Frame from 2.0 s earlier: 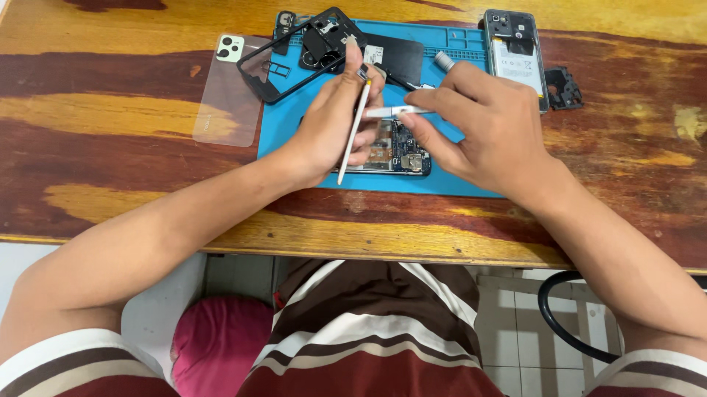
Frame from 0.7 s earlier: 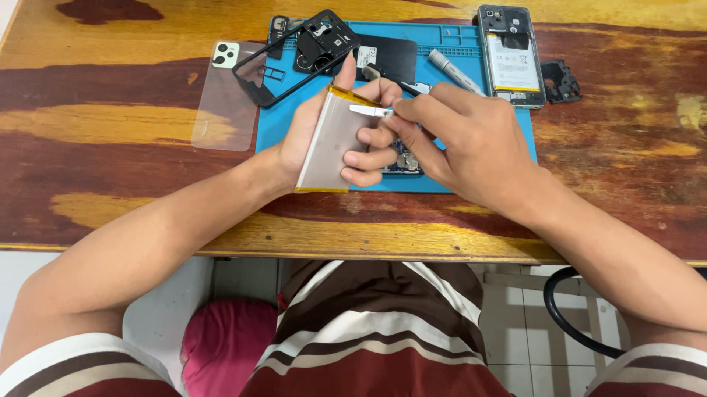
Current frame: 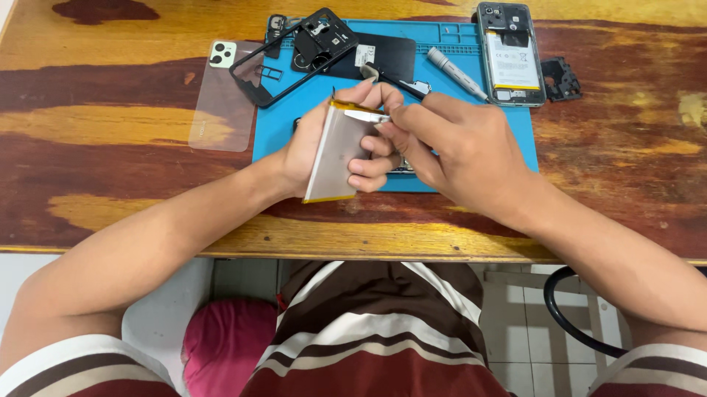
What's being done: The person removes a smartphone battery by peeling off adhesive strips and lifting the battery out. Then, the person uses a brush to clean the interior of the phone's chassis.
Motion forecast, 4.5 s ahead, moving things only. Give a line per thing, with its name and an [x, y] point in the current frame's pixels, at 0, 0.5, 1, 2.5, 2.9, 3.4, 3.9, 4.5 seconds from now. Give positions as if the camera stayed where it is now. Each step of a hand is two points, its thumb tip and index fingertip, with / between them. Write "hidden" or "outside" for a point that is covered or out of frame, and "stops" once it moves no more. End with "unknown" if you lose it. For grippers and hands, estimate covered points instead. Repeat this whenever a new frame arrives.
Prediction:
white phone battery with yellow edges: [338, 152] [340, 155] [341, 154] [348, 140] stops
thin metal pry tool: [378, 118] [376, 123] [378, 126] [390, 105] [389, 109] [390, 108] [388, 118] [382, 130]
left hand: [366, 78]/[388, 117] [367, 86]/[385, 116] [368, 82]/[386, 114] [355, 58]/[370, 90] stops
right hand: [392, 130]/[394, 120] [391, 135]/[393, 122] [390, 137]/[392, 124] [395, 114]/[415, 109] [398, 121]/[416, 117] [397, 120]/[418, 119] [392, 130]/[416, 125] [387, 143]/[413, 138]

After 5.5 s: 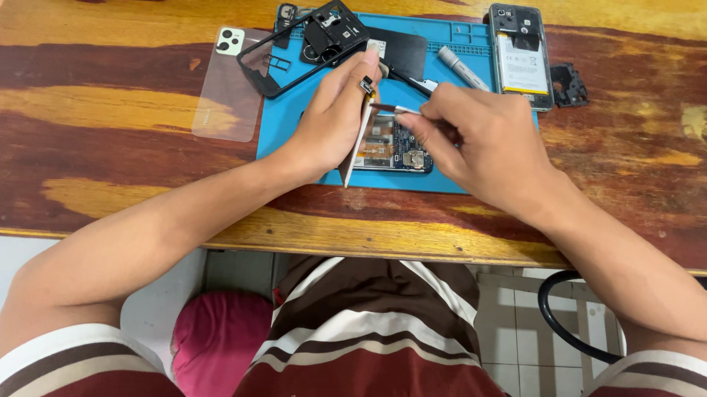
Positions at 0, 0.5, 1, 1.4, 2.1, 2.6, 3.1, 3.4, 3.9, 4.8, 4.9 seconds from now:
white phone battery with yellow edges: [356, 140] [355, 140] [356, 139] [361, 134] [360, 125] [356, 126] [355, 128] [363, 107] [361, 87] [349, 111] [350, 113]
thin metal pry tool: [403, 109] [404, 111] [406, 106] [404, 111] [389, 145] [389, 148] [388, 149] [403, 128] [415, 108] [412, 95] [418, 81]
left hand: [366, 62]/[378, 93] [369, 60]/[377, 91] [368, 57]/[371, 94] [374, 53]/[372, 91] [361, 43]/[373, 83] [358, 44]/[376, 82] [359, 39]/[376, 80] [350, 35]/[372, 65] [360, 23]/[369, 37] outside/[388, 70] outside/[389, 76]
right hand: [404, 123]/[434, 123] [406, 122]/[436, 123] [407, 119]/[438, 122] [404, 123]/[436, 125] [389, 158]/[419, 150] [388, 161]/[415, 153] [389, 162]/[419, 154] [393, 140]/[421, 126] [401, 126]/[414, 86] [418, 109]/[423, 110] [414, 96]/[428, 96]

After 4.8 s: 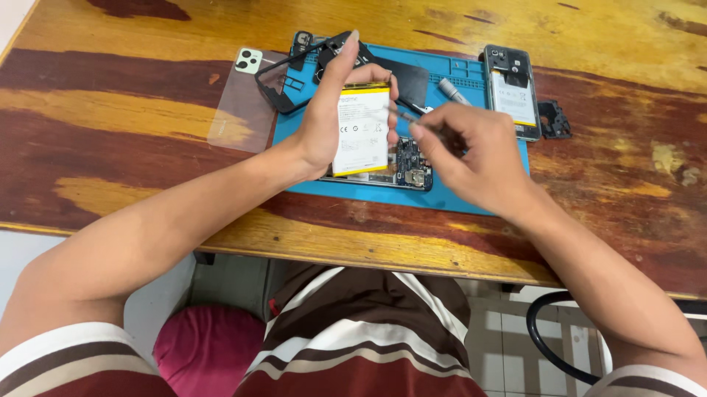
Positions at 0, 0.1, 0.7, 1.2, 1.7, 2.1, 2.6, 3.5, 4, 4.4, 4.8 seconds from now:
white phone battery with yellow edges: [362, 130] [363, 133] [371, 135] [333, 132] [358, 162] [396, 174] [264, 73] [232, 100] [254, 93] stops
thin metal pry tool: [413, 120] [421, 108] [420, 122] [411, 128] [416, 128] [432, 117] [426, 114] hidden hidden hidden [478, 64]
phone chassis: [387, 172] [387, 172] [387, 172] [387, 172] [387, 172] [387, 172] [387, 172] [378, 155] [406, 152] [419, 131] [409, 76]
blue phone motherboard: [413, 164] [413, 164] [413, 164] [413, 164] [413, 164] [413, 164] [413, 164] [414, 156] [437, 147] [443, 124] [434, 64]
left hand: [348, 29]/[393, 97] [349, 33]/[394, 103] [347, 38]/[389, 107] [379, 104]/[364, 107] [382, 150]/[382, 129] [379, 170]/[397, 148] [272, 43]/[271, 29] [246, 81]/[232, 60] [379, 125]/[378, 107] [370, 172]/[392, 103] [364, 130]/[381, 72]
right hand: [418, 132]/[423, 134] [417, 121]/[429, 122] [419, 135]/[428, 127] [419, 131]/[420, 123] [416, 139]/[416, 130] [419, 131]/[432, 117] [421, 123]/[433, 116] [398, 193]/[404, 130] [416, 182]/[421, 115] [420, 159]/[433, 85] [472, 71]/[471, 63]

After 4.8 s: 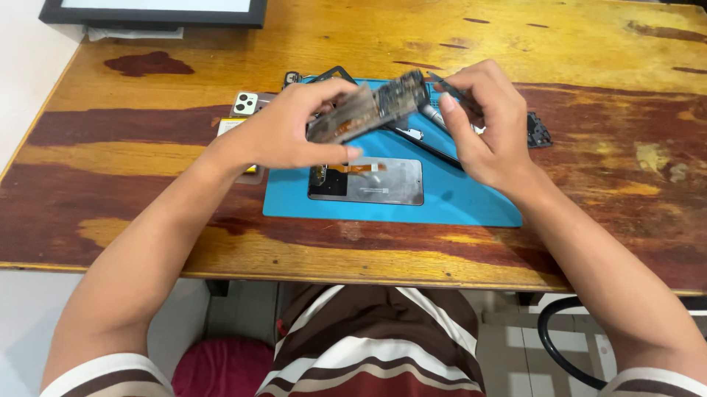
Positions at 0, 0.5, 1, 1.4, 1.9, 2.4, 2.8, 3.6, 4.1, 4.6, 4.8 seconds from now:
thin metal pry tool: [451, 90] [440, 111] [431, 129] [424, 142] [452, 120] [463, 116] [462, 122] [451, 141] hidden hidden hidden
phone chassis: [367, 111] [339, 73] [380, 140] [413, 215] [405, 201] [374, 165] [375, 164] [367, 177] [367, 173] [363, 160] [360, 159]
blue phone motherboard: [402, 96] [393, 121] [384, 144] [378, 161] [405, 127] [422, 118] [423, 124] [414, 177] [410, 176] [405, 167] [403, 165]
left hand: [354, 158]/[365, 106] [322, 92]/[374, 93] [361, 172]/[400, 115] [377, 250]/[454, 227] [370, 225]/[435, 187] [350, 186]/[395, 145] [340, 177]/[392, 145] [334, 181]/[403, 167] [330, 176]/[398, 159] [330, 169]/[390, 135] [332, 169]/[395, 134]
right hand: [446, 98]/[444, 90] [422, 154]/[437, 135] [436, 137]/[441, 129] [399, 147]/[396, 161] [420, 137]/[428, 129] [423, 138]/[427, 105] [431, 138]/[436, 110] [428, 186]/[420, 166] [433, 187]/[411, 161] [429, 174]/[409, 152] [428, 169]/[408, 151]

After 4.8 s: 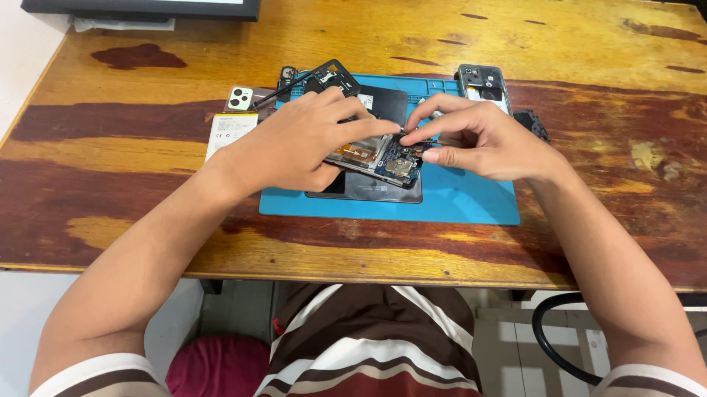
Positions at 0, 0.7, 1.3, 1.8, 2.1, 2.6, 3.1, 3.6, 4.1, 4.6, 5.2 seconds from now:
thin metal pry tool: hidden hidden hidden hidden hidden hidden [441, 144] [440, 152] [438, 165] [447, 158] [438, 176]
phone chassis: [362, 152] [359, 148] [360, 149] [360, 149] [358, 147] [358, 146] [356, 141] [356, 134] [358, 124] [362, 116] [362, 119]
blue phone motherboard: [402, 159] [398, 153] [399, 151] [399, 152] [396, 153] [396, 151] [396, 145] [394, 137] [398, 129] [403, 121] [403, 122]
left hand: [328, 163]/[392, 128] [329, 159]/[387, 123] [335, 158]/[388, 120] [337, 161]/[390, 120] [339, 159]/[385, 118] [337, 155]/[379, 125] [331, 152]/[374, 123] [330, 146]/[378, 122] [328, 137]/[394, 121] [330, 127]/[396, 112] [333, 128]/[400, 111]
right hand: [426, 164]/[406, 145] [427, 152]/[416, 133] [428, 156]/[419, 130] [429, 154]/[419, 130] [425, 154]/[417, 133] [425, 154]/[417, 132] [416, 180]/[407, 122] [403, 173]/[405, 114] [427, 135]/[408, 120] [427, 129]/[428, 115] [428, 130]/[418, 126]

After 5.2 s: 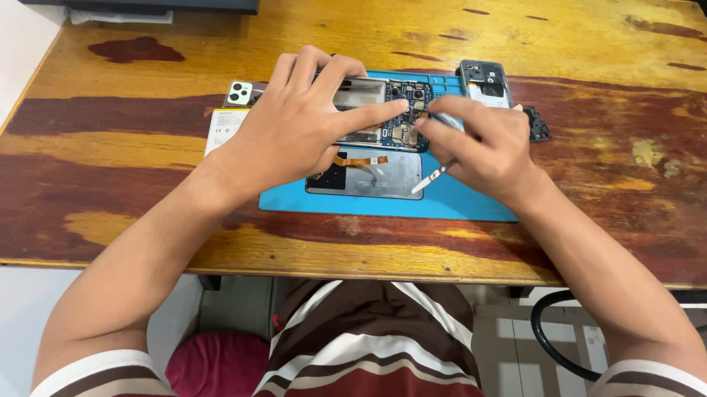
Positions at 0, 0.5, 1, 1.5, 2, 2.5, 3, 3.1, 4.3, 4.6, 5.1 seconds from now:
thin metal pry tool: [440, 171] [440, 174] [454, 129] hidden hidden hidden hidden hidden [412, 167] [410, 179] hidden
phone chassis: [363, 112] [368, 114] [361, 64] [322, 57] [346, 74] [360, 81] [334, 59] [328, 56] [320, 56] [344, 69] [366, 95]
black brush: [454, 156] [454, 156] [454, 156] [436, 118] [441, 60] [438, 72] [427, 81] [421, 89] [371, 149] [362, 160] [432, 77]
left hand: [334, 122]/[402, 105] [334, 122]/[406, 101] [358, 94]/[375, 57] outside/[346, 19] [320, 35]/[371, 62] [329, 44]/[382, 66] [287, 17]/[355, 32] [282, 13]/[349, 26] [267, 11]/[348, 24] [292, 28]/[366, 39] [334, 58]/[384, 73]
right hand: [431, 124]/[420, 121] [425, 133]/[412, 121] [437, 92]/[448, 77] [423, 123]/[435, 116] [455, 85]/[460, 83] [438, 92]/[444, 101] [432, 101]/[435, 112] [427, 106]/[432, 118] [392, 158]/[394, 156] [386, 172]/[391, 161] [439, 90]/[449, 98]

